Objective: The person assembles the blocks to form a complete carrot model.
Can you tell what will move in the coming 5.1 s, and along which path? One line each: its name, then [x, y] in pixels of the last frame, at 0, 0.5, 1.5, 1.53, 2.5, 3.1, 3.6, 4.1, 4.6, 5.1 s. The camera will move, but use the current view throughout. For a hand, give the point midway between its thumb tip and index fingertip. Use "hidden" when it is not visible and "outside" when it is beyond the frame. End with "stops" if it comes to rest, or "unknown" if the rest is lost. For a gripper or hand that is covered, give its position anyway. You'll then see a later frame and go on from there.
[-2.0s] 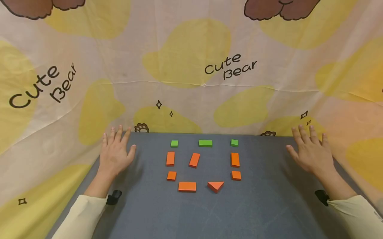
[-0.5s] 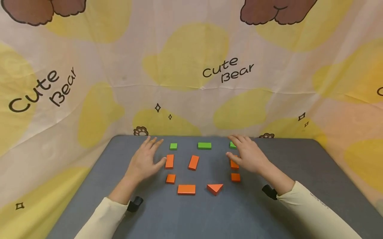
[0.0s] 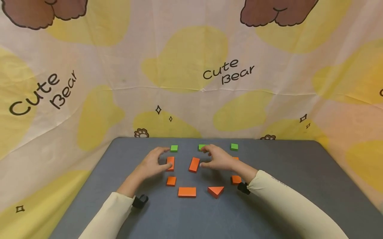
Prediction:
orange rectangular block: [171, 163] [170, 164] [175, 163] [177, 163] [194, 164] stops
orange rectangular block: [236, 159] [236, 159] [236, 159] [236, 159] [236, 159] [236, 159] [232, 162] [224, 164] [209, 163] [207, 163]
left hand: [168, 157] [170, 162] [176, 164] [177, 164] [194, 165] [191, 165] stops
right hand: [198, 159] [193, 164] [200, 165] [200, 165] [199, 165] [213, 161] [232, 165] [223, 166] [208, 165] [205, 165]

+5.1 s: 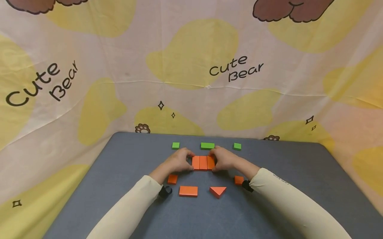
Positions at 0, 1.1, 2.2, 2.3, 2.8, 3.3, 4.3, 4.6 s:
green rectangular block: [208, 146] [207, 147] [203, 154] stops
right hand: [208, 164] [208, 147] [205, 154] [205, 154] [204, 154] [204, 153] [229, 146] [232, 147]

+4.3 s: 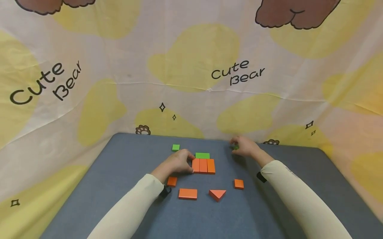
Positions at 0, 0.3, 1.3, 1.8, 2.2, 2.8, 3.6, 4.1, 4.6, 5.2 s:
small green square block: [236, 147] [236, 149] [212, 149] stops
left hand: [193, 165] [193, 165] [192, 165] [192, 165] [192, 165] [193, 165] [192, 165] [183, 150] [175, 148] [178, 147]
right hand: [229, 149] [233, 150] [210, 150] [209, 151] [209, 151] [209, 154] [210, 167] stops

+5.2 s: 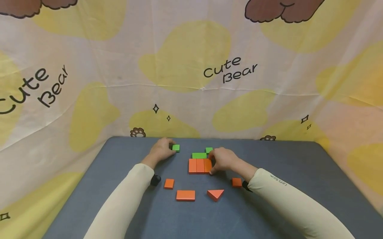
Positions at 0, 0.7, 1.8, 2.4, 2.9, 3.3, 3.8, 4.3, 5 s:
small green square block: [176, 147] [188, 150] stops
small orange square block: [169, 183] [169, 183] [169, 183] [169, 183] [169, 183] [171, 182] [189, 177] [194, 179] [195, 178]
small orange square block: [236, 183] [236, 183] [236, 183] [236, 182] [236, 182] [230, 178] [209, 176] [205, 177] [205, 177]
left hand: [174, 148] [186, 151] [182, 155] [164, 183] [166, 184] [168, 184] [186, 178] [191, 181] [192, 180]
right hand: [207, 167] [207, 167] [207, 167] [225, 178] [236, 184] [229, 180] [209, 177] [205, 178] [204, 178]

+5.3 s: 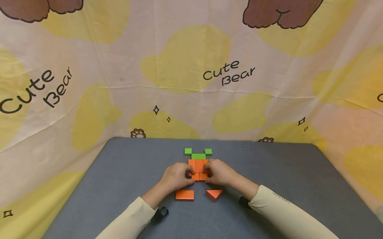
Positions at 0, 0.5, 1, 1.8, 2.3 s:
orange rectangular block: [185, 195] [185, 195] [185, 195] [199, 185] [199, 184]
left hand: [192, 179] [188, 182] [183, 195] [196, 186] [197, 185]
right hand: [203, 178] [206, 180] [210, 195] stops

